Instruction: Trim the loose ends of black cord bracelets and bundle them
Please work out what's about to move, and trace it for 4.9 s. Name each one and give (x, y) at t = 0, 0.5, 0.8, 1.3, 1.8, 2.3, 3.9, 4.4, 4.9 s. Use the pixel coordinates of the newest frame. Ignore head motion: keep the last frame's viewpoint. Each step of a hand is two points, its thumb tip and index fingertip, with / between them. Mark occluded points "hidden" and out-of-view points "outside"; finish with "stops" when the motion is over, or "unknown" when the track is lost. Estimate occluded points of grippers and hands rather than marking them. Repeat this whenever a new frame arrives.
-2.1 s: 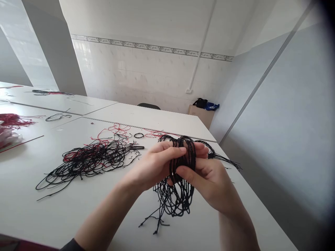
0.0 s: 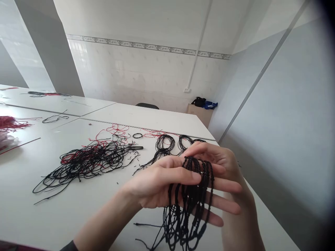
bunch of black cord bracelets: (187, 206) (190, 205) (191, 203) (190, 201) (188, 192) (179, 169) (184, 162) (180, 170) (175, 179)
left hand: (201, 177)/(234, 175) (201, 171)/(238, 176) (200, 174)/(236, 176) (199, 172)/(232, 171) (178, 135)/(219, 158) (166, 128)/(198, 137) (176, 155)/(188, 144) unknown

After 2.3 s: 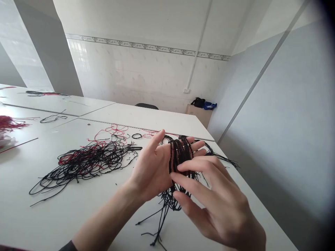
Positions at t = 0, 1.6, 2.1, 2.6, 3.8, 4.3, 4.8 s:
bunch of black cord bracelets: (178, 171) (184, 164) (179, 172) (174, 182) stops
left hand: (166, 129)/(198, 138) (176, 157)/(187, 145) unknown

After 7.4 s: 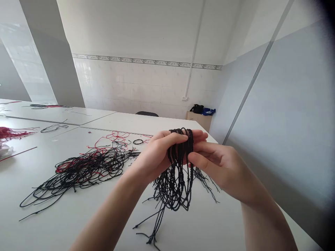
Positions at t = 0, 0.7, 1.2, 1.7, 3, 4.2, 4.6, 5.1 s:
bunch of black cord bracelets: (176, 174) (172, 172) (169, 164) (172, 167) (173, 165) (169, 163) (168, 164) (173, 169)
left hand: (189, 136)/(205, 135) (186, 131)/(196, 128) (181, 127)/(191, 125) (183, 130)/(194, 128) (184, 129)/(194, 128) (177, 125)/(185, 125) (176, 125)/(184, 123) (188, 133)/(196, 134)
right hand: (187, 153)/(181, 156) (191, 148)/(189, 165) (194, 178)/(198, 197) unknown

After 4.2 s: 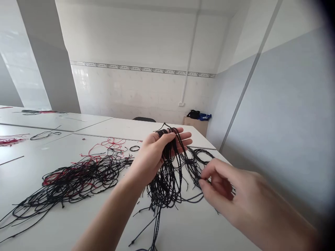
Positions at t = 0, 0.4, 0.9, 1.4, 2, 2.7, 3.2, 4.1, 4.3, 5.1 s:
bunch of black cord bracelets: (167, 173) (167, 174) (172, 181) (174, 183) (171, 180) (170, 177) (172, 180) (180, 189) (181, 191) (183, 192)
left hand: (176, 132)/(184, 132) (175, 132)/(182, 130) (187, 141)/(196, 141) (192, 144)/(202, 144) (185, 138)/(196, 138) (180, 135)/(191, 133) (190, 147)/(198, 140) (201, 157)/(211, 149) (197, 154)/(212, 148) (197, 154)/(215, 149)
right hand: (204, 182)/(210, 190) (218, 213)/(219, 223) (193, 164)/(193, 169) (192, 162)/(190, 170) (192, 174)/(204, 189) (195, 187)/(207, 202) (198, 163)/(195, 165) (194, 163)/(194, 170) (196, 163)/(193, 166) (194, 160)/(187, 160)

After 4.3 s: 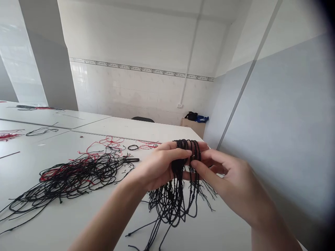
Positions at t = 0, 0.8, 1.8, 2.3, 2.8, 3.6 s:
left hand: (193, 151)/(207, 147) (194, 151)/(209, 147) (196, 152)/(213, 143) (194, 151)/(211, 141) (194, 151)/(210, 143) (189, 141)/(206, 147)
right hand: (192, 160)/(189, 164) (191, 157)/(184, 157) (186, 161)/(184, 162) (185, 163)/(188, 170) (182, 163)/(180, 161) (185, 163)/(194, 180)

